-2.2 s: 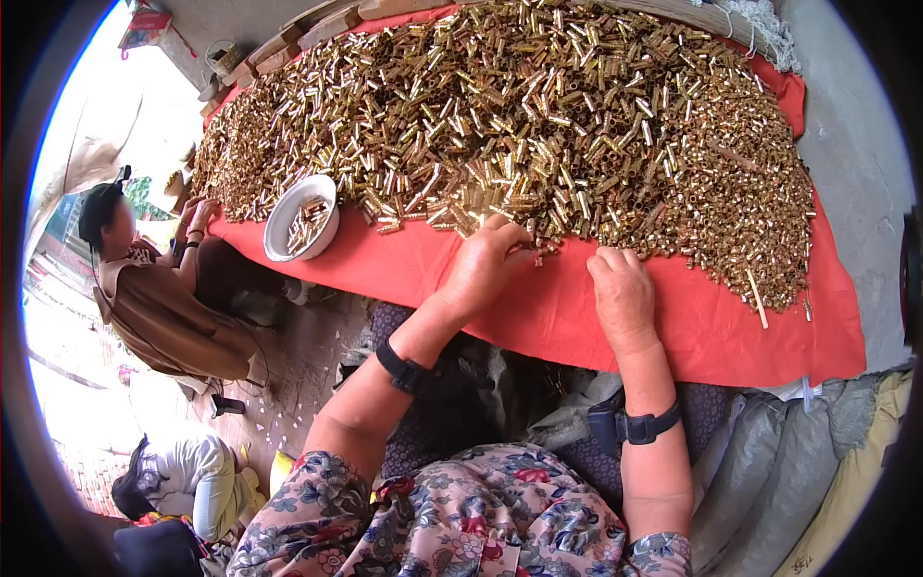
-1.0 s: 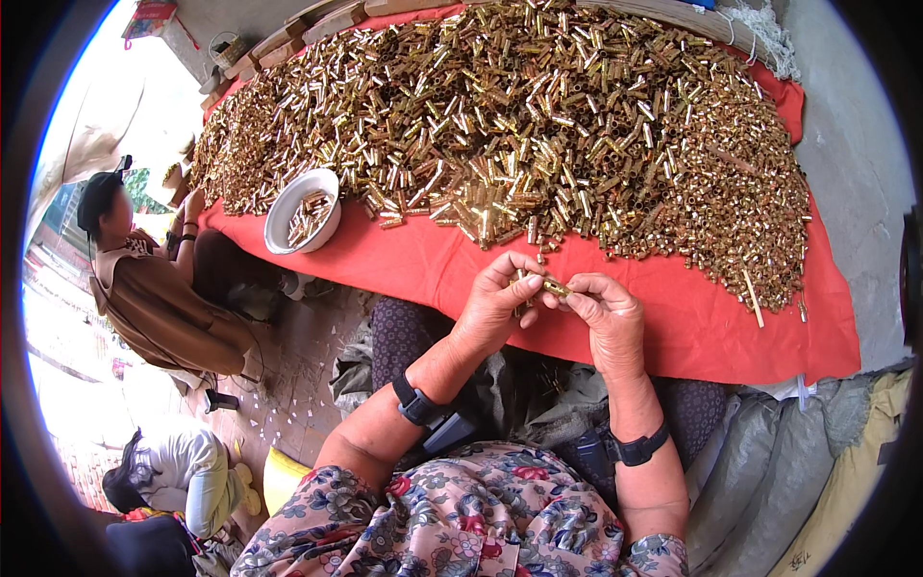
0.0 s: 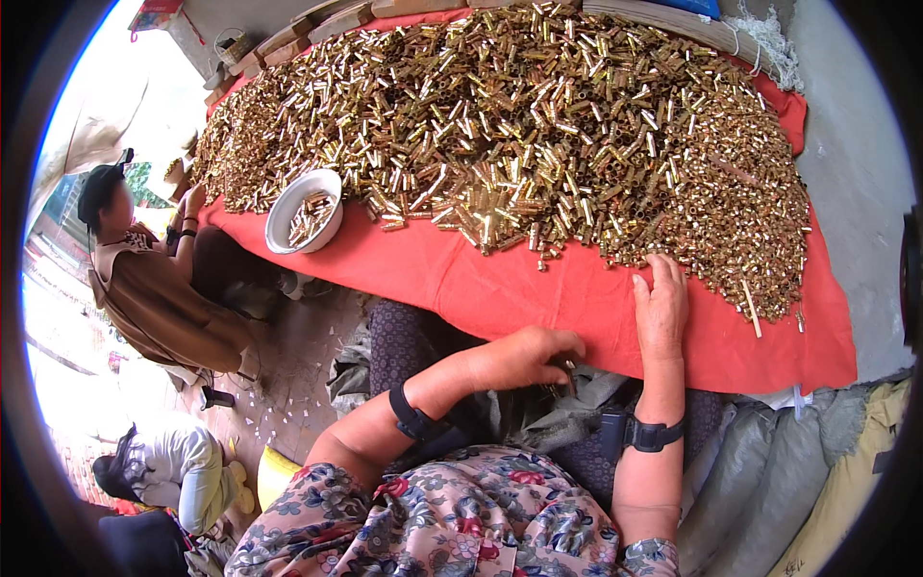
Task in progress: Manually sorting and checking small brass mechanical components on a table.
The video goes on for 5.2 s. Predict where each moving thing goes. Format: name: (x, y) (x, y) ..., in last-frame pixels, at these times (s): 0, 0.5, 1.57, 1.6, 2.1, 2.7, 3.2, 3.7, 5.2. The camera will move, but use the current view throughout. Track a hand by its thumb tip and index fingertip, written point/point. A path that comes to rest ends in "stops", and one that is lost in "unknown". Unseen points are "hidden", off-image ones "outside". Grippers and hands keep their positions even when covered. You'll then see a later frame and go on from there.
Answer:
left hand: (570, 371)/(579, 361) (511, 249)/(508, 243) (547, 288)/(551, 283) (547, 288)/(551, 283) (496, 249)/(498, 239) (534, 251)/(539, 242) (532, 265)/(537, 254) (534, 266)/(538, 264) (570, 372)/(574, 356)
right hand: (640, 277)/(648, 259) (633, 277)/(634, 262) (581, 308)/(585, 304) (579, 308)/(584, 304) (613, 288)/(621, 271) (621, 276)/(627, 270) (616, 282)/(619, 279) (618, 303)/(614, 294) (593, 316)/(595, 307)

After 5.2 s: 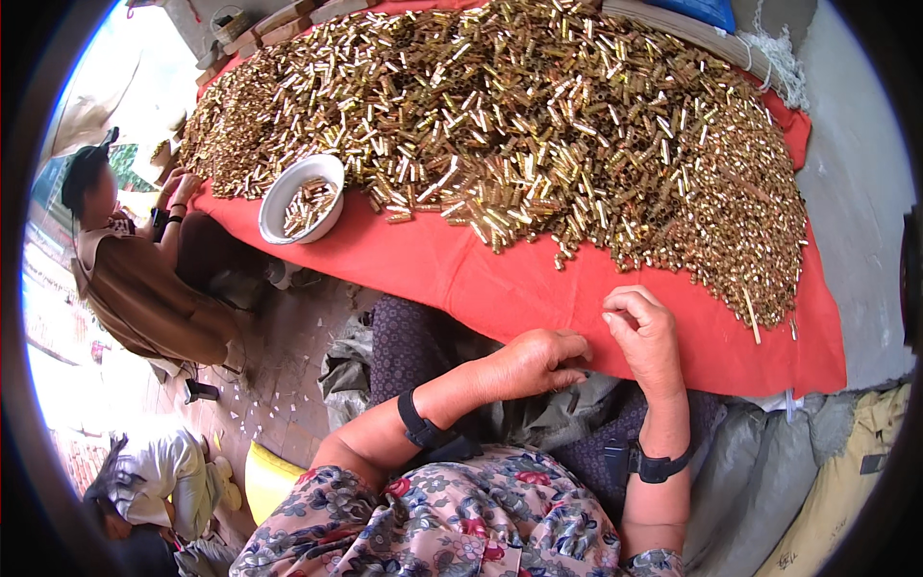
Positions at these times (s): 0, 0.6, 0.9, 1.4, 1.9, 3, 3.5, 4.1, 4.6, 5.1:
left hand: (582, 375)/(586, 359) (497, 233)/(523, 195) (532, 234)/(553, 199) (530, 261)/(537, 253) (332, 144)/(358, 116) (412, 554)/(412, 534) outside/(419, 566) (319, 523)/(331, 500) (590, 186)/(615, 137) (566, 109)/(564, 100)
right hand: (606, 319)/(608, 311) (590, 272)/(588, 272) (627, 280)/(627, 282) (635, 287)/(638, 280) (647, 289)/(652, 281) (663, 287)/(664, 273) (655, 289)/(656, 275) (649, 300)/(652, 284) (648, 301)/(652, 292) (647, 303)/(650, 293)

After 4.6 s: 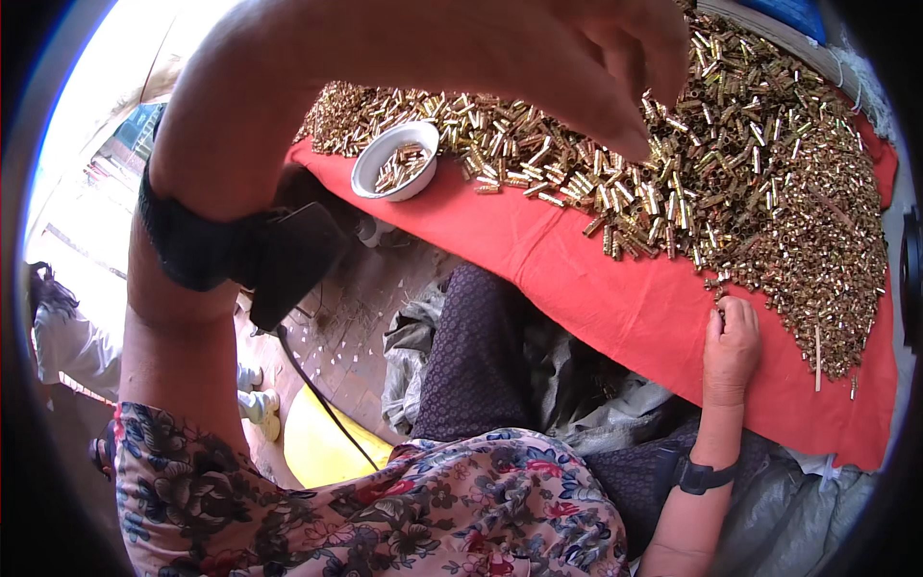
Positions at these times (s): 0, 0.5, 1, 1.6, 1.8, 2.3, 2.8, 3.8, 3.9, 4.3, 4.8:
brass sleeve: hidden hidden hidden hidden hidden hidden hidden (648, 297) (648, 297) (658, 316) hidden
small brass cone nut: hidden hidden (689, 302) (671, 303) (668, 305) hidden hidden hidden hidden hidden hidden
left hand: (641, 134)/(676, 95) (643, 83)/(644, 76) (619, 258)/(624, 254) (644, 295)/(647, 284) (647, 304)/(649, 298) (648, 308)/(653, 297) (644, 273)/(649, 264) (639, 273)/(641, 275) (638, 274)/(640, 276) (650, 308)/(648, 302) (623, 241)/(633, 244)
right hand: (718, 313)/(724, 304) (717, 314)/(722, 304) (690, 311)/(695, 303) (671, 311)/(680, 298) (670, 311)/(675, 300) (662, 319)/(670, 309) (706, 305)/(715, 289) (659, 316)/(667, 306) (659, 316)/(665, 308) (658, 324)/(663, 314) (698, 288)/(701, 281)

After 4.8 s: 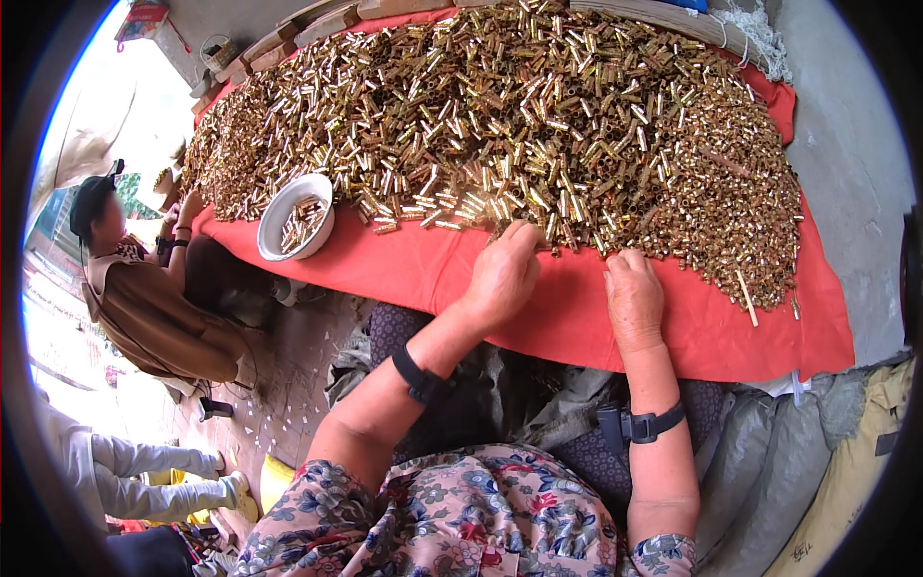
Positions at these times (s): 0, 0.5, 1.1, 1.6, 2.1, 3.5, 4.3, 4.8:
brass sleeve: hidden (548, 247) (559, 289) (570, 299) hidden hidden hidden hidden
left hand: (529, 249)/(538, 250) (545, 250)/(549, 245) (546, 274)/(549, 276) (565, 291)/(564, 288) (577, 368)/(585, 343) (548, 305)/(551, 298) (551, 297)/(555, 293) (559, 299)/(561, 297)
right hand: (612, 273)/(614, 266) (619, 271)/(622, 264) (580, 305)/(579, 297) (582, 311)/(586, 304) (632, 272)/(634, 258) (580, 313)/(583, 309) (585, 315)/(594, 309) (581, 316)/(587, 312)

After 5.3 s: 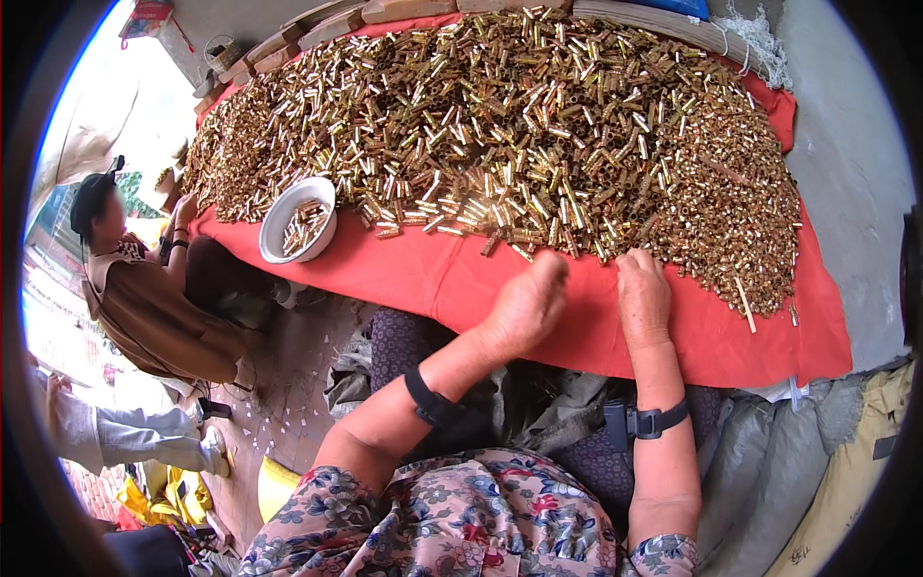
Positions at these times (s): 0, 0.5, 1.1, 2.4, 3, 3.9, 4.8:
brass sleeve: (521, 251) (534, 272) (552, 302) hidden hidden hidden hidden
brass sleeve: hidden hidden hidden hidden (542, 275) (556, 301) hidden
left hand: (556, 289)/(563, 277) (531, 278)/(536, 268) (547, 304)/(546, 299) (554, 239)/(552, 228) (546, 275)/(546, 268) (544, 288)/(541, 289) (523, 255)/(522, 249)
right hand: (625, 272)/(623, 264) (613, 288)/(609, 282) (577, 313)/(576, 303) (621, 277)/(620, 263) (610, 292)/(610, 289) (570, 310)/(575, 308) (613, 273)/(617, 258)

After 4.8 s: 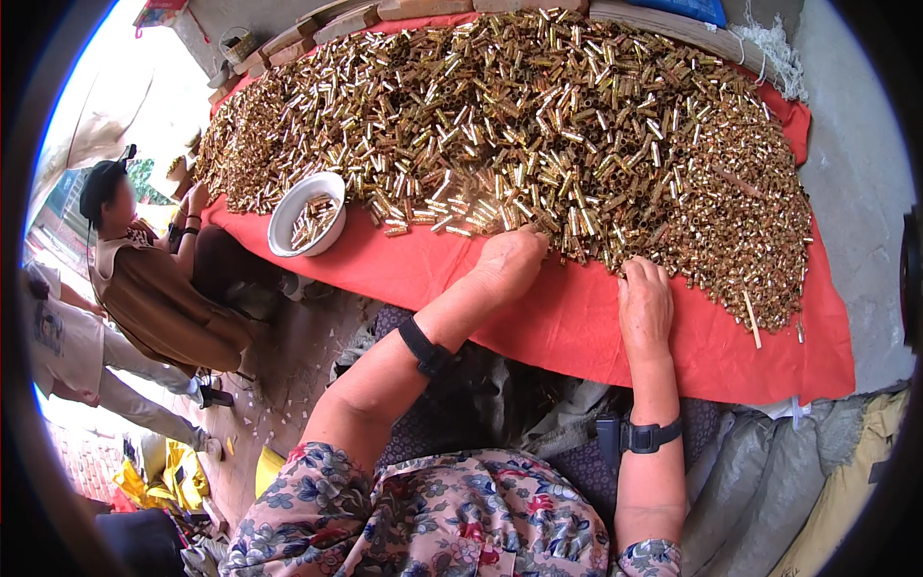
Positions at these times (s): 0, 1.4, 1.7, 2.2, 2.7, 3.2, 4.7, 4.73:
brass sleeve: (494, 247) (494, 247) (494, 247) (494, 247) (494, 247) hidden (560, 318) (561, 316)
left hand: (533, 258)/(532, 252) (546, 311)/(547, 304) (549, 317)/(548, 308) (552, 327)/(553, 319) (551, 373)/(554, 354) (510, 267)/(508, 256) (545, 310)/(550, 308) (544, 307)/(550, 306)
right hand: (623, 281)/(627, 266) (572, 316)/(573, 307) (574, 318)/(577, 312) (570, 330)/(577, 325) (610, 292)/(619, 270) (617, 282)/(618, 276) (587, 330)/(584, 314) (586, 329)/(584, 313)

